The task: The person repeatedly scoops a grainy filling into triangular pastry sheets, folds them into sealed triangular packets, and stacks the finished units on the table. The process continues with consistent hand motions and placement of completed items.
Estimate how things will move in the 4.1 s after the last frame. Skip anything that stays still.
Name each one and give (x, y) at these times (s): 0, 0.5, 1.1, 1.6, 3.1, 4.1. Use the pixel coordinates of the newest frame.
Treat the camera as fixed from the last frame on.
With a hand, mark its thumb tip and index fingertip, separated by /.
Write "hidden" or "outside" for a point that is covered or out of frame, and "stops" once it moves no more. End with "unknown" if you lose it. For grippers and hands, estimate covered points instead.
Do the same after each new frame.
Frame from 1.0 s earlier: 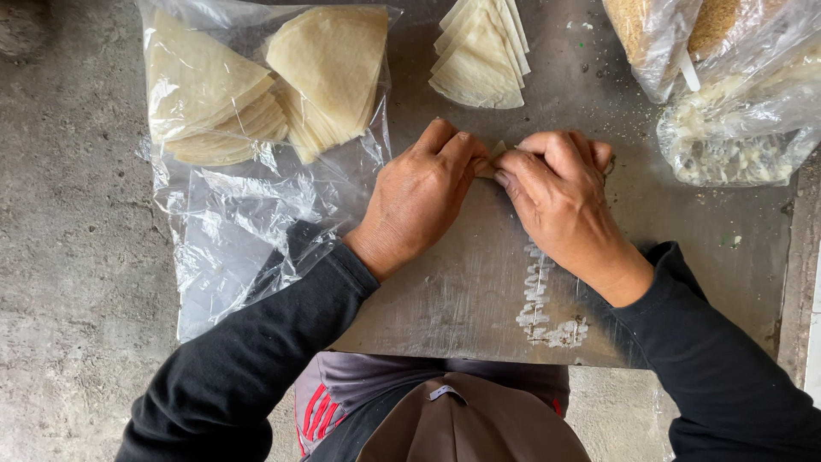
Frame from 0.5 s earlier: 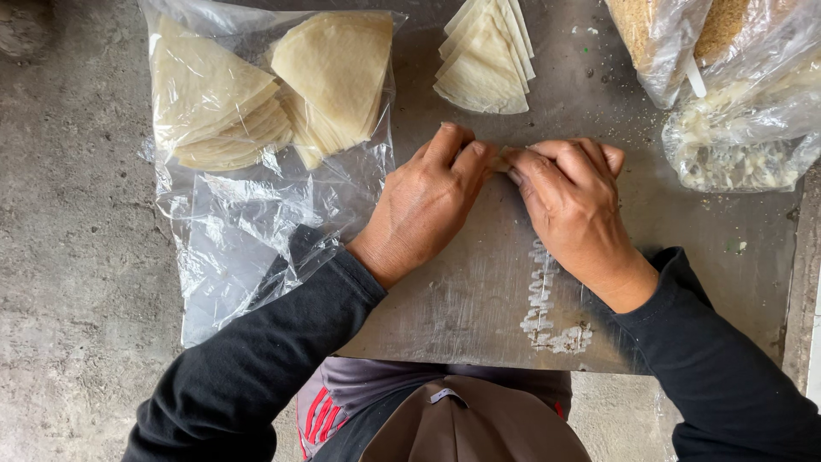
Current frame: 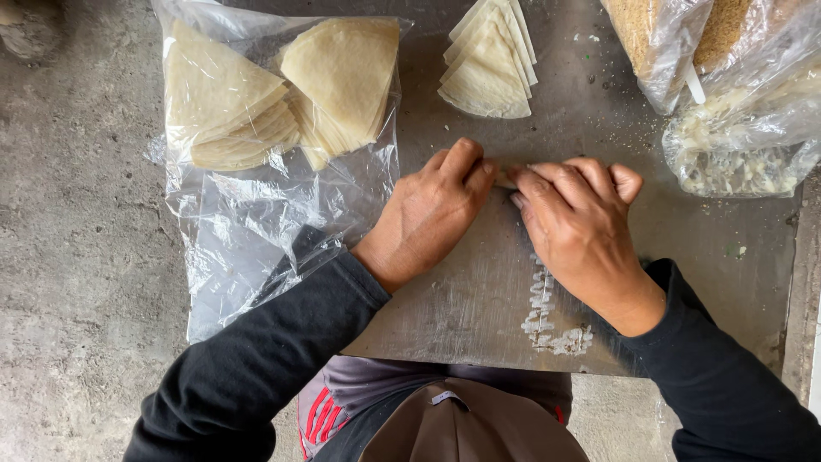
rolled pastry packet: (505, 176) (514, 175) (641, 423) hidden hidden hidden
single triangular pastry sheet: (485, 77) (485, 77) (485, 77) (485, 77) (485, 77) (510, 184)
white plastic spoon: (694, 85) (694, 85) hidden hidden hidden (709, 71)
left hand: (474, 187)/(484, 162) (493, 184)/(493, 157) (505, 201)/(509, 174) (461, 136)/(460, 110) (433, 99)/(442, 72) (475, 204)/(466, 170)
right hand: (519, 196)/(516, 172) (516, 182)/(521, 159) (635, 426)/(630, 410) (775, 389)/(789, 370) outside (708, 86)/(721, 82)

